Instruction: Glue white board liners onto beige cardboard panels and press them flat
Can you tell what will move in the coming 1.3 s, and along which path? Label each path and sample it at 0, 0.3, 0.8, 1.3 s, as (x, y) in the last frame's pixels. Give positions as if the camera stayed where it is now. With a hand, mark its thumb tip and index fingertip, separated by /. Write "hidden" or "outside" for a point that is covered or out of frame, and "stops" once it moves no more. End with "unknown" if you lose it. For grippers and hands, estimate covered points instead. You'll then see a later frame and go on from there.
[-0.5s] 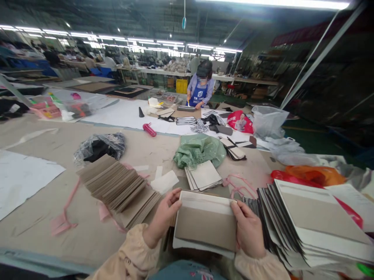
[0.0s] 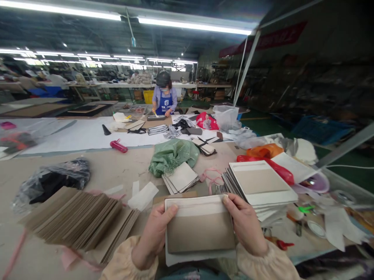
white board with beige panel glued on: (200, 229) (221, 233) (263, 232) (276, 224)
left hand: (178, 206)/(183, 201) (197, 203)/(198, 198) (237, 199)/(232, 194) (250, 194)/(244, 189)
right hand: (224, 198)/(220, 199) (249, 208)/(236, 201) (297, 214)/(274, 204) (304, 214)/(288, 217)

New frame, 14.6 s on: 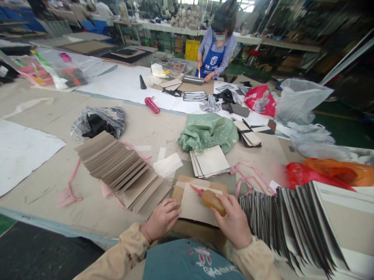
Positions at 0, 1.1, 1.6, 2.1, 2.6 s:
amber glue bottle with red nozzle: (212, 201) (246, 232) (254, 262) (219, 239) (210, 216)
right hand: (217, 207)/(215, 195) (250, 241)/(253, 228) (258, 274)/(259, 255) (223, 250)/(225, 233) (216, 224)/(213, 210)

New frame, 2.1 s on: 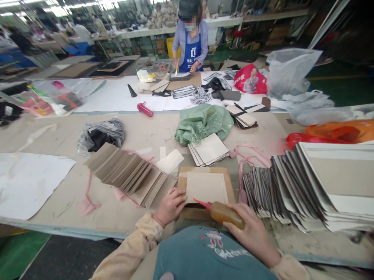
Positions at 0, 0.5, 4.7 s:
amber glue bottle with red nozzle: (224, 214) (212, 196) hidden
beige cardboard panel: (206, 188) (205, 188) (141, 170)
left hand: (185, 201)/(188, 200) (185, 202)/(188, 199) (132, 184)/(131, 186)
right hand: (228, 222)/(228, 207) (219, 202)/(215, 190) (222, 147)/(225, 149)

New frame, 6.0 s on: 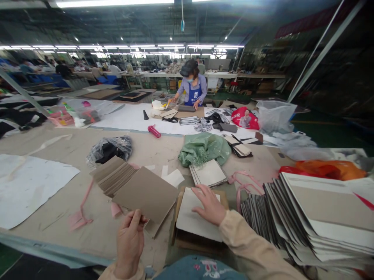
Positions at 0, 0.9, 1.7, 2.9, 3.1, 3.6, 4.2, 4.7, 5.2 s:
beige cardboard panel: (146, 195) (195, 195) (216, 203) (201, 207) stops
white board liner: (199, 215) (209, 224) (200, 218) (201, 214) stops
left hand: (140, 211)/(139, 214) (189, 207)/(186, 208) (187, 215)/(186, 224) (182, 210)/(180, 217) stops
right hand: (194, 210)/(192, 189) (216, 211)/(217, 214) (237, 211)/(238, 209) (219, 210)/(220, 212) stops

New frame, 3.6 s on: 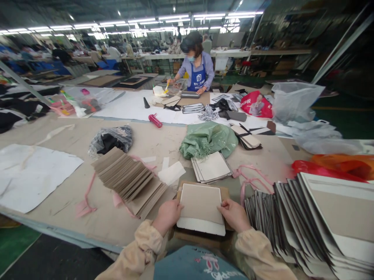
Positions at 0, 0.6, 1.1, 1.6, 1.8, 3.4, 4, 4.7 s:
left hand: (181, 205)/(178, 210) (182, 205)/(178, 210) (182, 205)/(178, 211) (182, 206)/(178, 210) (182, 206)/(178, 210) (182, 206)/(178, 208) (205, 216)/(199, 194) (203, 215)/(199, 193)
right hand: (220, 207)/(222, 209) (220, 207)/(222, 209) (221, 208)/(222, 209) (220, 207)/(222, 209) (220, 207)/(222, 209) (203, 215)/(207, 197) (204, 214)/(208, 197) (216, 223)/(220, 205)

